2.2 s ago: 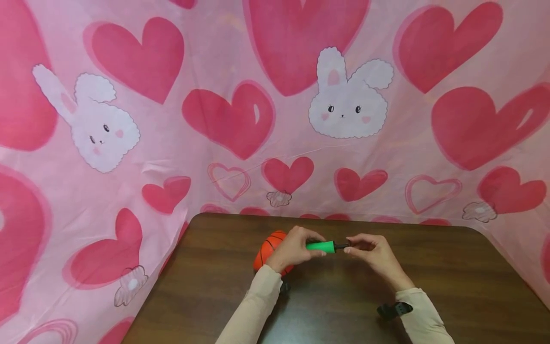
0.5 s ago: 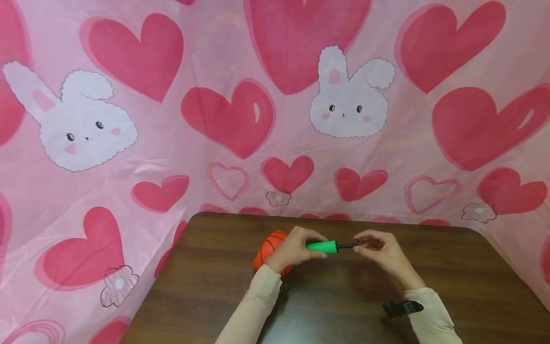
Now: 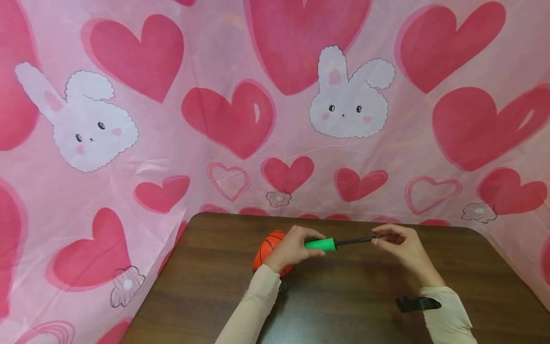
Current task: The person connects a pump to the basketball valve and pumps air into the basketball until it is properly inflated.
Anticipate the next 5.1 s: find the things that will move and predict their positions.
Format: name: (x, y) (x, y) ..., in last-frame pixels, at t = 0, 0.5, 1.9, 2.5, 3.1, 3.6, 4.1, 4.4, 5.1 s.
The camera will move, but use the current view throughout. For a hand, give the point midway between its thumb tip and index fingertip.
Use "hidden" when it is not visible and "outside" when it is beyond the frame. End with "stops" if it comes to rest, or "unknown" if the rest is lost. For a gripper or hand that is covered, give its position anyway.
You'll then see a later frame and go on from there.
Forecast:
right hand: (375, 240) (381, 238) (363, 243) (351, 246) (344, 249) (346, 248) (355, 245) (367, 240) (380, 236)

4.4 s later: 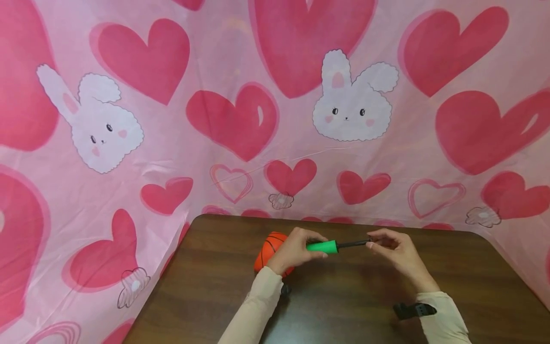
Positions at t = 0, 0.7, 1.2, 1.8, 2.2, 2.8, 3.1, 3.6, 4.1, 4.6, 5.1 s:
right hand: (370, 243) (383, 239) (381, 238) (367, 244) (357, 247) (346, 251) (347, 251) (349, 250) (353, 250) (379, 239) (382, 239)

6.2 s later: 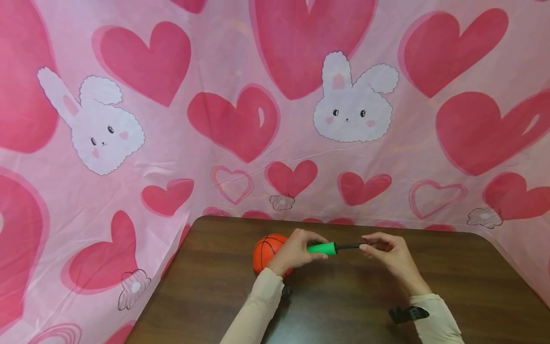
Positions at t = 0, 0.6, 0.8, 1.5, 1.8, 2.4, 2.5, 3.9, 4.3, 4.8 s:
right hand: (363, 246) (347, 252) (346, 252) (348, 252) (354, 251) (383, 241) (384, 241) (354, 249) (345, 252) (346, 252)

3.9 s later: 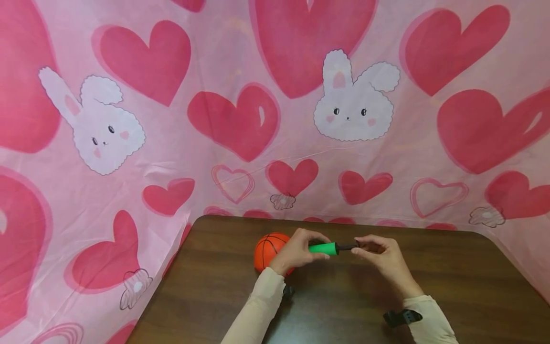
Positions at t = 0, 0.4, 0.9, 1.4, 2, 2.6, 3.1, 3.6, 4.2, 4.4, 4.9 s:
right hand: (355, 248) (346, 251) (347, 251) (359, 247) (383, 241) (376, 241) (354, 249) (345, 251) (347, 252) (351, 251) (378, 243)

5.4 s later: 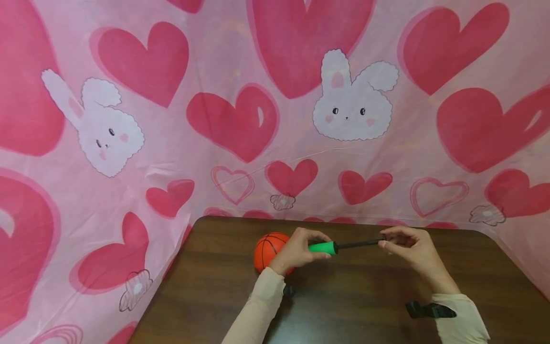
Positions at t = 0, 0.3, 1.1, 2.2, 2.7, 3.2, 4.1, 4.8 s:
right hand: (383, 241) (378, 242) (347, 251) (349, 251) (376, 242) (381, 241) (358, 248) (345, 250)

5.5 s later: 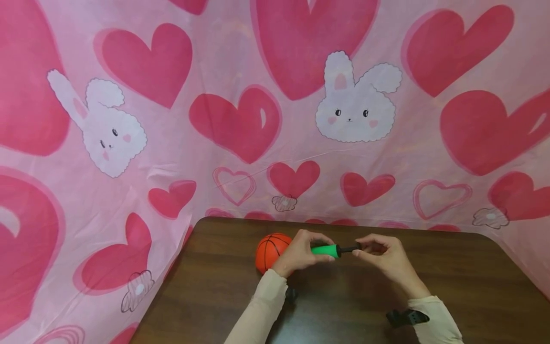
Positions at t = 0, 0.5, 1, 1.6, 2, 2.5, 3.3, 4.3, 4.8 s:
right hand: (356, 250) (382, 243) (382, 241) (358, 248) (347, 253) (347, 253) (367, 248) (379, 242) (358, 249)

